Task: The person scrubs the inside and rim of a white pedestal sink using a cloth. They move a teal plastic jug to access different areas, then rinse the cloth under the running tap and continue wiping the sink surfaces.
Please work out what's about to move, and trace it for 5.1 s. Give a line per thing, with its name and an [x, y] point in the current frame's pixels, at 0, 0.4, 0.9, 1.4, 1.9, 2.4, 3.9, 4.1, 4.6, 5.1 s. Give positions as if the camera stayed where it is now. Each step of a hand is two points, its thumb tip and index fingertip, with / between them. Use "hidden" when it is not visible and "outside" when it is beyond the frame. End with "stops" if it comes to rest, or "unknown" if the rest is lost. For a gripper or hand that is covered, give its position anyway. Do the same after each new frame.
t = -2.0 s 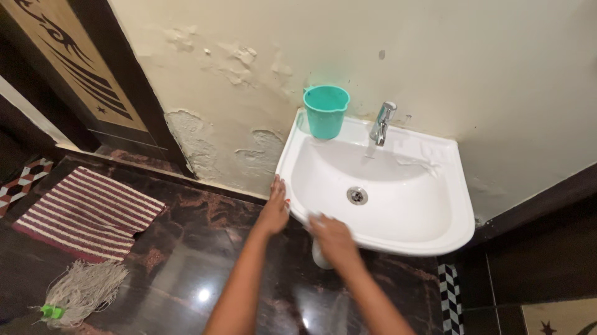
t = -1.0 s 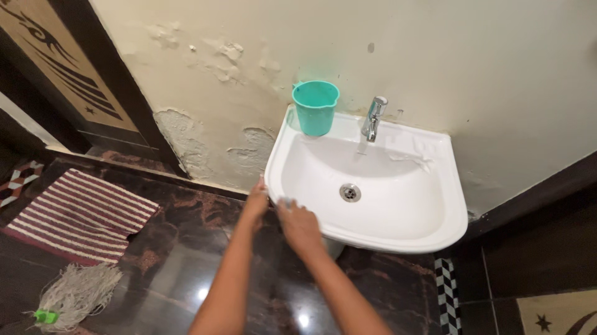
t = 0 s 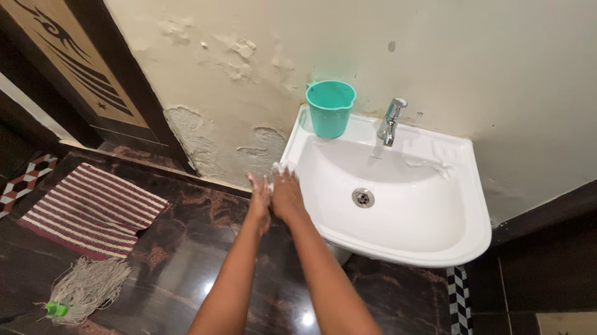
small soapy blue scrubbing cloth: [282, 169] [293, 196] [296, 166] [301, 147] [300, 152] [295, 176] [288, 155] [297, 133] [297, 167] [307, 207]
left hand: [248, 178]/[270, 176] [274, 178]/[277, 174] [282, 181]/[276, 168] [280, 179]/[277, 167] [282, 180]/[280, 167] [284, 179]/[282, 166] [283, 176]/[280, 173] [282, 177]/[279, 173] [281, 175]/[278, 167] [284, 171]/[282, 169]
right hand: [273, 191]/[277, 167] [291, 216]/[291, 197] [292, 187]/[288, 164] [291, 157]/[296, 144] [292, 163]/[297, 147] [299, 194]/[294, 176] [284, 165]/[285, 163] [293, 140]/[291, 137] [296, 181]/[295, 163] [301, 212]/[306, 198]

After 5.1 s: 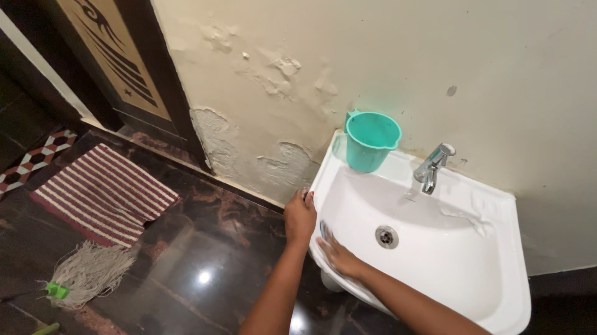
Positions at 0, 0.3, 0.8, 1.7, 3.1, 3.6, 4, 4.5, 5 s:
small soapy blue scrubbing cloth: [326, 232] [337, 201] [345, 248] [351, 198] [371, 219] [323, 224] [331, 189] [330, 165] [334, 161]
right hand: [319, 238]/[325, 221] [328, 204]/[337, 194] [345, 258]/[344, 239] [338, 217]/[347, 200] [347, 231]/[360, 216] [322, 247]/[322, 224] [316, 213]/[324, 193] [316, 190]/[322, 172] [320, 182]/[326, 164]

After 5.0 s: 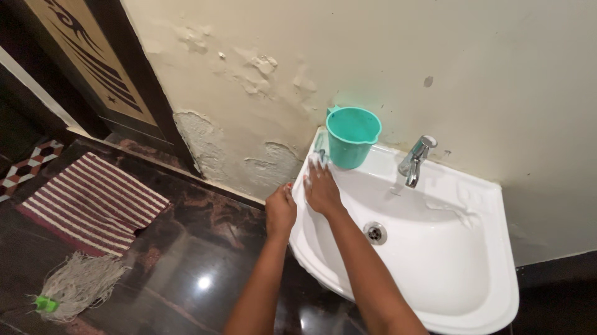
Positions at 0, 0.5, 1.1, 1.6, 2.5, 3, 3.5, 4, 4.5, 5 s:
small soapy blue scrubbing cloth: [319, 157] [309, 196] [345, 250] [331, 239] [360, 255] [362, 262] [420, 246] [342, 212] [324, 202] [311, 218]
left hand: [287, 187]/[290, 186] [295, 186]/[291, 184] [314, 228]/[303, 194] [319, 231]/[318, 206] [318, 230]/[319, 214] [319, 230]/[318, 215] [321, 231]/[320, 214] [303, 213]/[298, 185] [294, 209]/[294, 183] [296, 209]/[292, 184]
right hand: [305, 180]/[311, 161] [295, 223]/[302, 197] [339, 269]/[337, 248] [332, 263]/[328, 244] [361, 276]/[357, 256] [363, 287]/[354, 270] [402, 268]/[413, 247] [328, 236]/[335, 217] [310, 222]/[320, 203] [309, 239]/[306, 221]

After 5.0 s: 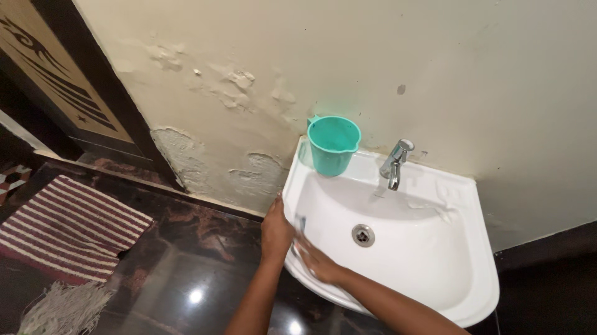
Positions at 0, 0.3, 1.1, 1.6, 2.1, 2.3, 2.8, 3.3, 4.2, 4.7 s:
small soapy blue scrubbing cloth: [299, 226] [298, 183] [292, 209] [293, 193] [301, 172] [292, 211] [294, 203] [326, 251] [399, 301] [413, 308]
left hand: [284, 219]/[278, 195] [282, 212]/[279, 195] [283, 212]/[280, 193] [277, 213]/[278, 192] [276, 210]/[278, 192] [276, 209]/[276, 192] [285, 213]/[279, 191] [313, 253]/[305, 233] [385, 290]/[373, 300] [389, 292]/[377, 300]
right hand: [299, 248]/[295, 230] [289, 208]/[291, 189] [295, 237]/[288, 216] [289, 221]/[285, 200] [286, 194]/[293, 176] [293, 244]/[287, 220] [295, 233]/[285, 212] [324, 262]/[322, 249] [396, 304]/[399, 298] [415, 302]/[418, 294]

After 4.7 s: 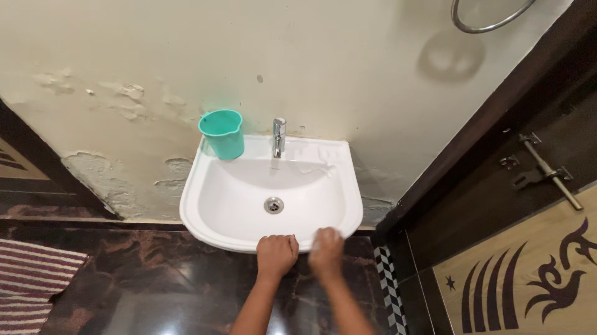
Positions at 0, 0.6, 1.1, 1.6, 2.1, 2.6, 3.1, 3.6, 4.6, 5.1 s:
small soapy blue scrubbing cloth: [315, 244] [308, 240] [289, 240] [270, 240] [253, 240] [218, 223] [224, 232] [206, 184] [207, 202] [216, 174]
left hand: [293, 236]/[288, 247] [228, 230]/[231, 232] [225, 230]/[229, 229] [222, 225]/[215, 205] [208, 225]/[189, 207] [202, 216]/[190, 207] [198, 215]/[194, 210] [185, 209]/[194, 210] [175, 204]/[194, 199] [200, 197]/[194, 188]
right hand: [315, 239]/[317, 233] [308, 250]/[307, 237] [271, 249]/[275, 240] [263, 246]/[261, 235] [252, 255]/[249, 234] [218, 235]/[217, 226] [227, 256]/[220, 232] [191, 205]/[201, 184] [208, 232]/[203, 202] [208, 190]/[211, 175]

